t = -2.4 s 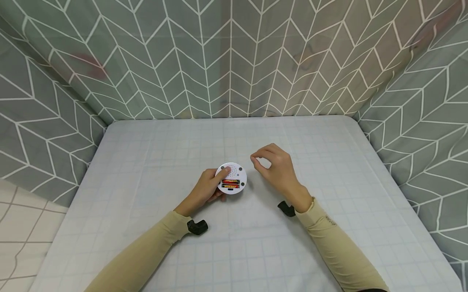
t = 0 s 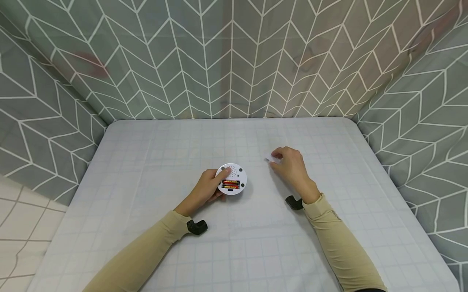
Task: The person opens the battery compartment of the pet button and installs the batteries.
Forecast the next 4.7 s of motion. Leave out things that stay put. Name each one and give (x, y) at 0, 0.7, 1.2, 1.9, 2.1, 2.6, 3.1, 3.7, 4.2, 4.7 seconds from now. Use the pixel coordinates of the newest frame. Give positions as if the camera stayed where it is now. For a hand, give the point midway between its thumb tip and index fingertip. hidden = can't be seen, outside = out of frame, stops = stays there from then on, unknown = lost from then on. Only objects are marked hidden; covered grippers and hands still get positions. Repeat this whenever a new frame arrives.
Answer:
small white battery cover: (273, 160) (267, 160) (263, 161) (254, 164) (247, 166) (243, 172) (238, 181) (232, 186) stops
right hand: (271, 159) (261, 160) (257, 161) (250, 165) (246, 169) (242, 175) (237, 184) (231, 190) stops

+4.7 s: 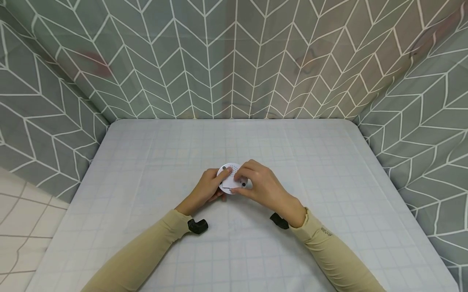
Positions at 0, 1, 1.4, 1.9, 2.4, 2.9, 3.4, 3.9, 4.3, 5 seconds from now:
round blue and white pet button: (230, 178) (233, 179) (233, 179) (233, 178) (233, 175) (232, 171) (232, 170) (232, 169) (231, 169) (231, 173)
left hand: (229, 178) (230, 178) (230, 177) (230, 177) (225, 173) (224, 169) (228, 167) (228, 168) (228, 168) (230, 176)
right hand: (233, 188) (230, 183) (231, 181) (233, 177) (235, 173) (236, 168) (235, 168) (234, 169) (235, 170) (233, 177)

